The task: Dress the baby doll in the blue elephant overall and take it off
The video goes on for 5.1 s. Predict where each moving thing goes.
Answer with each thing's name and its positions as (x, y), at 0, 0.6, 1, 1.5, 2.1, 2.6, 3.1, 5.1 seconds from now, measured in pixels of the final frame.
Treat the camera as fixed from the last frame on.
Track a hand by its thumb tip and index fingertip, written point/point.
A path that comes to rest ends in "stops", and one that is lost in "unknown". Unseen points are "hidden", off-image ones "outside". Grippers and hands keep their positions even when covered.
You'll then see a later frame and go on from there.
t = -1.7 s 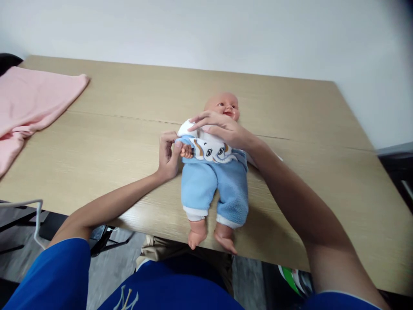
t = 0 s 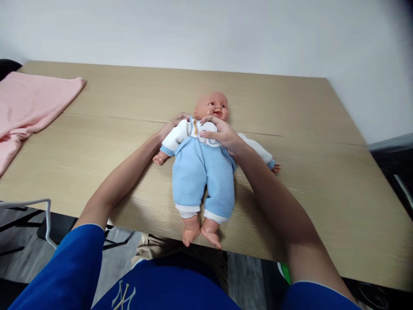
blue elephant overall: (205, 165) (205, 164) (206, 166) (207, 165) (209, 168) (212, 171) (208, 171) (207, 172)
left hand: (190, 118)/(185, 122) (188, 133)/(185, 123) (180, 141)/(186, 129) (162, 152)/(164, 137) (233, 140)/(232, 134) (247, 147)/(244, 145) (241, 140)/(239, 135) (221, 127)/(233, 122)
right hand: (197, 134)/(201, 124) (203, 126)/(207, 122) (215, 137)/(217, 126) (228, 133)/(226, 133) (257, 166)/(264, 154) (252, 145)/(270, 133) (231, 158)/(238, 150) (236, 130)/(232, 127)

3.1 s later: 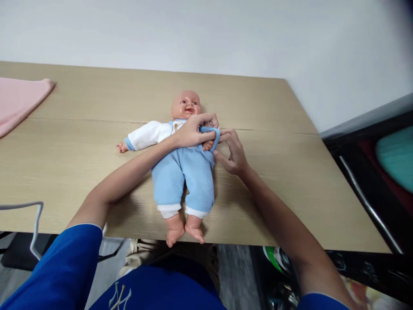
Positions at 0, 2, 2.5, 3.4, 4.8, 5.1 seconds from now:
blue elephant overall: (184, 167) (186, 169) (186, 166) (195, 175) (189, 166) (188, 166)
left hand: (215, 136)/(213, 132) (198, 125)/(208, 120) (197, 127)/(208, 122) (203, 125)/(198, 121) (160, 228)/(166, 209) (161, 227)/(164, 207)
right hand: (209, 154)/(214, 146) (211, 127)/(209, 125) (232, 150)/(226, 144) (240, 139)/(237, 138) (211, 139)/(212, 142) (210, 150)/(213, 145)

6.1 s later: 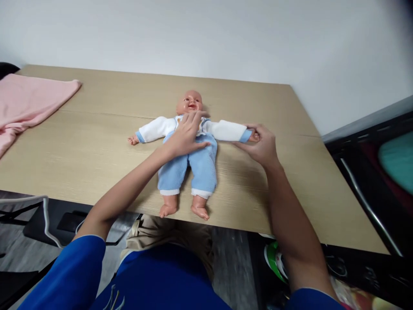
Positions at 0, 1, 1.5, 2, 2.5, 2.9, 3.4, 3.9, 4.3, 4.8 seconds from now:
baby doll: (189, 146) (177, 136) (169, 134) (162, 132) (158, 130) (158, 130) (160, 130) (171, 134) (180, 138) (185, 147)
blue elephant overall: (188, 156) (177, 156) (169, 154) (160, 150) (156, 147) (156, 146) (158, 145) (169, 152) (176, 157) (181, 162)
left hand: (209, 143)/(212, 119) (170, 96)/(177, 98) unknown
right hand: (231, 142)/(240, 130) (192, 134)/(188, 137) (187, 122)/(179, 126) (172, 140)/(175, 142) (172, 137)/(177, 141) (171, 136)/(175, 140) (176, 142)/(182, 141) (211, 152)/(216, 151) (213, 147)/(218, 147) (238, 136)/(214, 134)

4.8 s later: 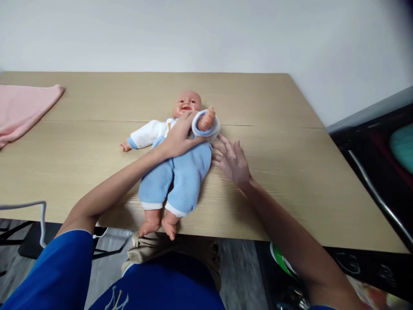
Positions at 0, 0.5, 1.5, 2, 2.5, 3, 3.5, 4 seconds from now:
baby doll: (181, 153) (182, 152) (200, 178) (182, 308) outside outside outside outside
blue elephant overall: (177, 169) (179, 163) (200, 200) outside (202, 303) (202, 300) (189, 306) (189, 274)
left hand: (212, 140)/(210, 119) (166, 125)/(160, 120) (169, 177)/(161, 149) (174, 291)/(178, 266) (132, 261)/(138, 246) outside (123, 309)/(134, 287) outside
right hand: (237, 137)/(211, 135) (223, 138)/(217, 135) (243, 176)/(247, 142) outside outside outside outside (199, 302)/outside

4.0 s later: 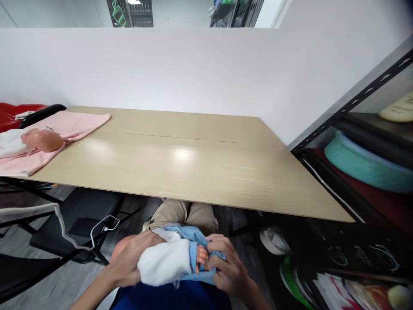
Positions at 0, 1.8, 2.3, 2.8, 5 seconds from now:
blue elephant overall: (196, 241) hidden (199, 264) (198, 262) (203, 217)
left hand: (157, 271)/(169, 250) (167, 222)/(166, 217) (165, 220)/(164, 217) (165, 220)/(163, 218) (128, 247)/(137, 248)

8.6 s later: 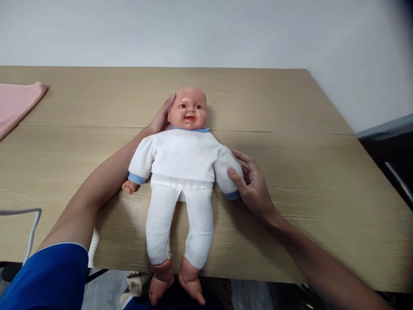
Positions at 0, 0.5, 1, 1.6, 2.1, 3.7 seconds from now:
left hand: (168, 88)/(191, 96) (165, 84)/(192, 95) (171, 90)/(190, 98) (177, 92)/(186, 99) unknown
right hand: (226, 169)/(230, 151) (226, 169)/(228, 153) (226, 169)/(227, 155) (226, 170)/(227, 155) (227, 170)/(228, 155) (201, 270)/(213, 278)

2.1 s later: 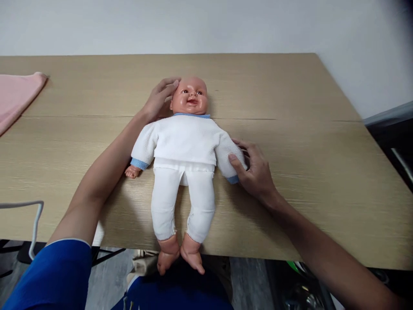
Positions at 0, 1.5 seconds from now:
right hand: (228, 156)/(230, 142) (202, 250)/(214, 256)

